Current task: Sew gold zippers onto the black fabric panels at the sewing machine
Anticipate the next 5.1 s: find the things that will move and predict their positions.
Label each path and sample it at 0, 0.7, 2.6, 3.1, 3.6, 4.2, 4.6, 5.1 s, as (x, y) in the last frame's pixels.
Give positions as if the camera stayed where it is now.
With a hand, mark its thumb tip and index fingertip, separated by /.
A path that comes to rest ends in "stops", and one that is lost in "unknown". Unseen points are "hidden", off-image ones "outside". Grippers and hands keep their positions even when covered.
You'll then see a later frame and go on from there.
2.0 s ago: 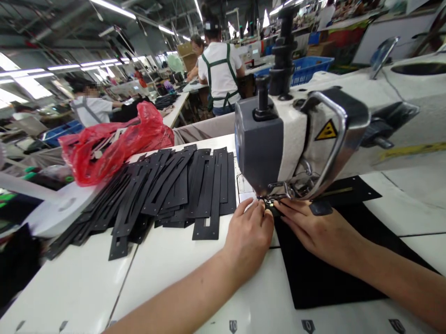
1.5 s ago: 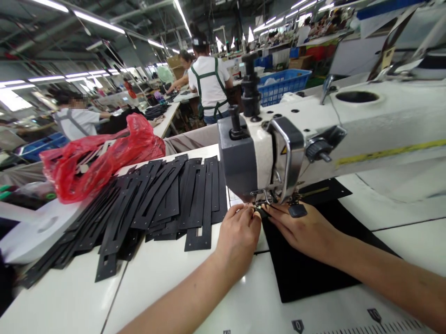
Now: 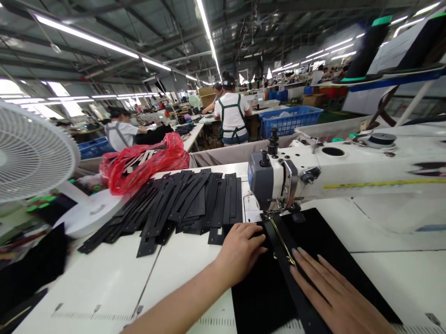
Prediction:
black fabric panel with gold zipper and trim: (300, 274) (312, 262) (313, 274) (316, 274) (314, 273) (314, 264) (313, 263) (317, 261)
left hand: (264, 248)/(268, 240) (272, 230)/(273, 225) (264, 245)/(267, 242) (265, 234)/(268, 231) (272, 237)/(272, 234) (267, 234)/(270, 231) (267, 244)/(276, 226) (275, 259)/(280, 251)
right hand: (310, 319)/(295, 274) (325, 244)/(310, 245) (325, 209)/(320, 220) (292, 231)/(287, 227) (284, 237)/(272, 227) (284, 235)/(272, 227) (281, 247)/(279, 240) (292, 265)/(279, 246)

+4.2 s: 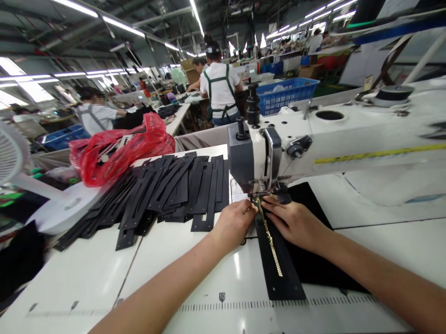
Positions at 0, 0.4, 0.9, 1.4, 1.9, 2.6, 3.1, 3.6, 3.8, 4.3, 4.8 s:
black fabric panel with gold zipper and trim: (301, 243) (299, 242) (304, 241) (299, 228) (294, 212) (290, 211) (290, 209) (295, 209) (285, 202) (294, 208) (293, 198)
left hand: (254, 216)/(257, 212) (254, 226)/(263, 208) (260, 241)/(267, 232) (260, 228)/(265, 223) (258, 216)/(261, 214) (260, 224)/(266, 215) (259, 222)/(266, 214) (260, 221)/(256, 212) (261, 218)/(257, 219) (259, 230)/(266, 229) (260, 214)/(261, 218)
right hand: (272, 216)/(259, 209) (268, 229)/(265, 222) (278, 246)/(266, 227) (275, 233)/(264, 217) (269, 211)/(259, 203) (267, 199)/(269, 200) unknown

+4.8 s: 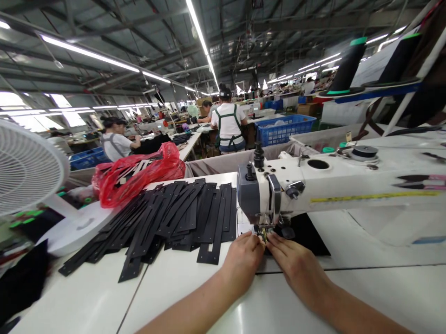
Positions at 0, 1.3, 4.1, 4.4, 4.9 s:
black fabric panel with gold zipper and trim: (296, 232) (293, 228) (311, 277) (313, 264) (314, 265)
left hand: (265, 246)/(266, 251) (258, 241)/(262, 243) stops
right hand: (282, 250)/(266, 243) (275, 239)/(267, 233) (308, 214)/(309, 210) (276, 246)/(267, 238) (271, 245)/(264, 235)

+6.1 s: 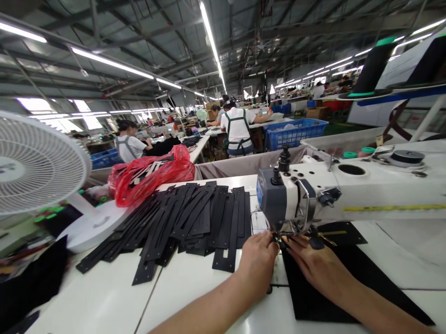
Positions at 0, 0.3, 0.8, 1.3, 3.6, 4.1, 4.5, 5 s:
black fabric panel with gold zipper and trim: (338, 274) (339, 274) (340, 265) (375, 316) hidden hidden hidden hidden
left hand: (275, 249)/(278, 249) (276, 247)/(277, 249) (275, 249)/(280, 251) (296, 290)/(296, 269) unknown
right hand: (293, 247)/(283, 243) (293, 247)/(283, 242) (292, 251)/(284, 237) (321, 329)/(329, 283) unknown

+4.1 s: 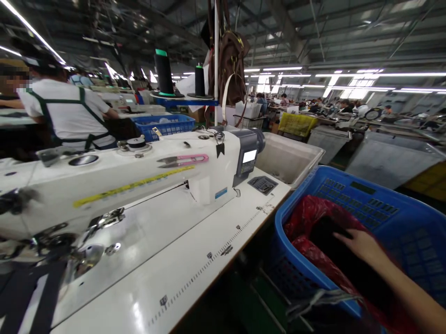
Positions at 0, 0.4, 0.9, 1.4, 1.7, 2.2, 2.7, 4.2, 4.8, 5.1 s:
black fabric panel with gold zipper: (341, 250) (255, 259) (147, 305) (98, 308) (123, 291) (130, 282) (132, 318) (152, 296) (141, 296) (137, 296)
right hand: (328, 226)/(333, 235) (255, 229)/(248, 214) (149, 250)/(149, 236) (147, 313)/(136, 321) (159, 299)/(154, 292) (155, 286)/(158, 272) (113, 245)/(111, 244) (167, 254)/(171, 239) (133, 272)/(148, 233) (131, 266)/(142, 233)

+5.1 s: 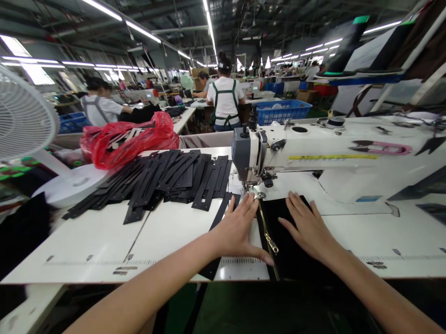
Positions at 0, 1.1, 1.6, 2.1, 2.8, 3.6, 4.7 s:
black fabric panel with gold zipper: (293, 239) (292, 235) (293, 241) (292, 239) (287, 246) (288, 238) (286, 236)
black slotted trim strip: (217, 230) (238, 252) (236, 246) (236, 244) (257, 247) (257, 235) (257, 232)
left hand: (270, 260)/(258, 196) (219, 260)/(241, 245) (218, 246)/(234, 235) (219, 242)/(233, 233) (247, 222)/(253, 215) (244, 219)/(252, 210) (248, 217)/(254, 212)
right hand: (282, 216)/(285, 198) (270, 220)/(263, 206) (272, 224)/(264, 210) (269, 222)/(262, 206) (266, 227)/(253, 210) (262, 227)/(251, 209) (267, 227)/(253, 208)

